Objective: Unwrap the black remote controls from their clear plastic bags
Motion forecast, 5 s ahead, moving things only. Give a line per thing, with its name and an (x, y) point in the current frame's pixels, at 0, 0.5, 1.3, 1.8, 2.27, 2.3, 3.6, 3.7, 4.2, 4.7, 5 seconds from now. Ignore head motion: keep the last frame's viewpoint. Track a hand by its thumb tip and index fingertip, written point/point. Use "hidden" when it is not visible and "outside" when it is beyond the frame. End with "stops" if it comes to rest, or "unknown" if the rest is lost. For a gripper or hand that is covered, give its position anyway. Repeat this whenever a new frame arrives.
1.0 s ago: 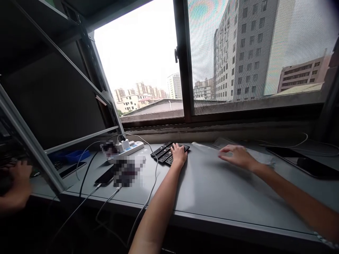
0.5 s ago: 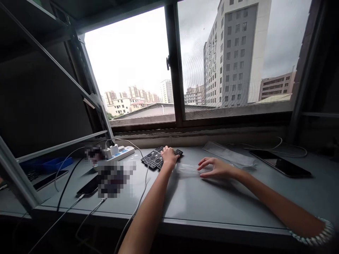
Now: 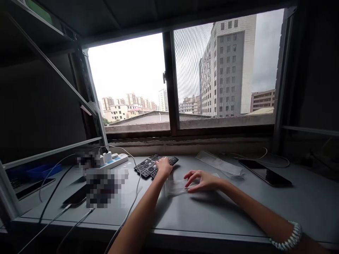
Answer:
black remote control: (166, 166) (195, 161) (202, 157) (200, 151) (199, 151) (199, 151) (200, 144) (203, 142) (209, 149) (207, 154) (205, 157)
clear plastic bag: (177, 188) (184, 187) (184, 187) (184, 187) (173, 176) (174, 176) (171, 169) stops
left hand: (173, 166)/(170, 162) (196, 166)/(198, 156) (212, 179)/(205, 170) (212, 193)/(210, 179) (192, 176)/(195, 173) (191, 175)/(194, 173) (183, 164)/(186, 167) (184, 164)/(186, 166) (188, 163)/(185, 159) (193, 167)/(189, 161) (195, 169)/(191, 165)
right hand: (189, 193)/(185, 187) (197, 155)/(196, 160) (205, 154)/(206, 150) (200, 153)/(201, 147) (201, 158)/(198, 150) (202, 158)/(198, 150) (210, 155)/(203, 148) (209, 150)/(209, 143) (224, 147)/(219, 145) unknown

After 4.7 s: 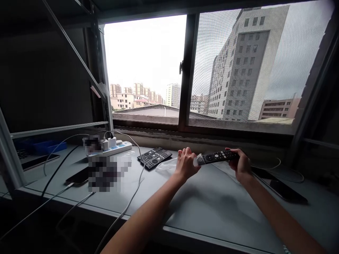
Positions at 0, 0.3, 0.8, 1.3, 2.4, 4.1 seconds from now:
black remote control: (217, 154) (216, 157) (208, 161) (200, 168) (201, 161) (184, 170)
clear plastic bag: (180, 164) (181, 165) (181, 166) (178, 169) (190, 164) (193, 169)
left hand: (199, 166)/(195, 159) (201, 168)/(197, 163) (202, 165)/(198, 162) (206, 172)/(199, 163) (198, 168)/(193, 163) (206, 175)/(204, 168)

